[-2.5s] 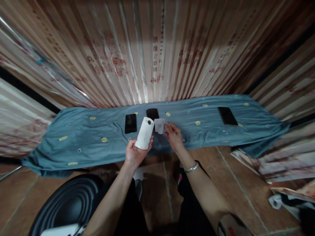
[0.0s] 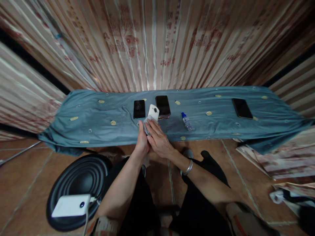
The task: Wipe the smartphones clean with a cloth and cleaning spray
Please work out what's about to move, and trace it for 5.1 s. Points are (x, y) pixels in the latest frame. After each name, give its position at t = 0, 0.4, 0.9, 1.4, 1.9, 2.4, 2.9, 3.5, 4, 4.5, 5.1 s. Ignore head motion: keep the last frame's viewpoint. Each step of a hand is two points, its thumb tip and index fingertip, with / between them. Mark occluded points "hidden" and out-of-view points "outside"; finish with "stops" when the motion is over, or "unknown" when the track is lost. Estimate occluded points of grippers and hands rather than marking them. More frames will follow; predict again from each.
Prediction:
white smartphone: (152, 118) (152, 118) (150, 119) (151, 119) (160, 126) (161, 125) (159, 125) (152, 120) (155, 123) (151, 126) (140, 131)
small grey-white cleaning cloth: (146, 127) (149, 129) (150, 130) (154, 125) (161, 116) (168, 117) (166, 118) (157, 125) (159, 135) (152, 139) (137, 139)
left hand: (139, 122)/(154, 118) (142, 120)/(154, 118) (140, 120)/(152, 117) (142, 122)/(151, 117) (155, 127)/(162, 121) (154, 127)/(162, 123) (150, 126)/(157, 121) (144, 122)/(151, 116) (147, 125)/(155, 119) (145, 128)/(154, 125) (133, 134)/(145, 133)
right hand: (149, 136)/(144, 123) (150, 130)/(144, 125) (151, 132)/(145, 127) (155, 130)/(150, 122) (165, 123)/(158, 113) (168, 118)/(167, 109) (166, 123)/(165, 112) (158, 133)/(156, 121) (161, 141)/(156, 131) (155, 144)/(148, 135) (140, 148)/(133, 137)

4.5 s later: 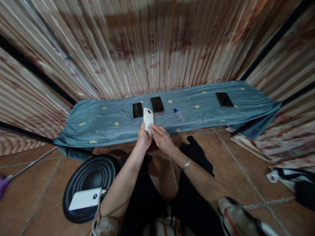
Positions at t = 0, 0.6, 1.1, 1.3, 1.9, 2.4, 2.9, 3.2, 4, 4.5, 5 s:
white smartphone: (148, 121) (140, 126) (145, 136) stops
small grey-white cleaning cloth: (150, 130) (138, 133) (143, 126) (146, 124) (150, 126) (150, 124) (149, 123) stops
left hand: (143, 123)/(151, 120) (134, 129)/(144, 127) (142, 134)/(147, 129) (144, 134)/(147, 130) (140, 136)/(146, 132) (141, 135)/(146, 131) stops
right hand: (153, 134)/(146, 127) (141, 139)/(134, 131) (144, 132)/(140, 125) (147, 128)/(143, 121) (151, 126)/(148, 120) (151, 127)/(149, 118) (149, 129)/(147, 120) (149, 131)/(144, 121) stops

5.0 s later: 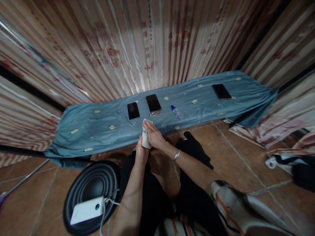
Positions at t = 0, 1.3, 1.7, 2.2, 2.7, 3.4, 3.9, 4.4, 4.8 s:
small grey-white cleaning cloth: (146, 123) (149, 128) (151, 126) (150, 125) stops
right hand: (147, 132)/(141, 124) (150, 130)/(146, 122) (152, 128)/(149, 120) (152, 127)/(147, 119) (153, 127)/(147, 118) (149, 134)/(142, 126) (149, 134)/(142, 126) (150, 132)/(143, 124) (152, 131)/(147, 120)

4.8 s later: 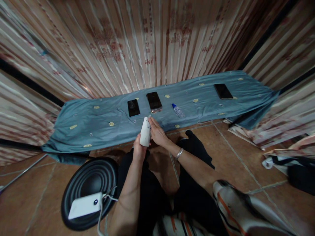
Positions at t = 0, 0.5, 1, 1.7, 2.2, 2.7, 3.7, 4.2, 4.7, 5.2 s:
small grey-white cleaning cloth: (149, 121) (149, 125) (150, 125) (147, 136) (146, 140) (145, 140) (139, 136) (139, 130) (144, 129) (141, 135)
left hand: (140, 133)/(145, 130) (138, 133)/(145, 129) (138, 133)/(145, 128) (136, 132)/(141, 128) (135, 133)/(143, 128) (134, 132)/(145, 130) (132, 132)/(144, 128) (135, 131)/(143, 124) (133, 132)/(144, 125) (133, 132)/(145, 128)
right hand: (151, 129)/(147, 118) (151, 129)/(147, 122) (152, 127)/(148, 121) (148, 133)/(144, 130) (148, 140)/(145, 136) (145, 139)/(142, 142) (141, 138)/(135, 134) (141, 131)/(136, 124) (145, 132)/(141, 125) (144, 140)/(137, 133)

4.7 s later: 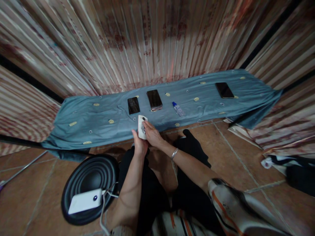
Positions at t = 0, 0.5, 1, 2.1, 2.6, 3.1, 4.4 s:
small grey-white cleaning cloth: (144, 127) (140, 133) (139, 132) (141, 123) (146, 119) (144, 119) (141, 125)
right hand: (145, 130)/(141, 123) (144, 138)/(136, 131) (142, 134)/(135, 127) (143, 127)/(137, 120) (146, 121)/(143, 114) (146, 121)/(142, 113) (144, 130)/(137, 122)

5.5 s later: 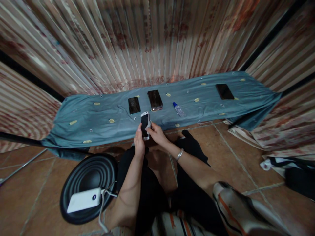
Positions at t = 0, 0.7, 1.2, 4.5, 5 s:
white smartphone: (145, 125) (144, 131) (144, 131) (152, 134) (154, 134)
small grey-white cleaning cloth: (149, 125) (152, 123) (141, 126) (150, 125) (151, 122)
left hand: (139, 129)/(141, 124) (137, 128)/(144, 126) (138, 130)/(143, 126) (145, 129)/(153, 126) (147, 126)/(152, 123)
right hand: (145, 128)/(144, 127) (151, 121)/(149, 121) (144, 135)/(139, 125) (156, 131)/(150, 120) (153, 129)/(151, 117)

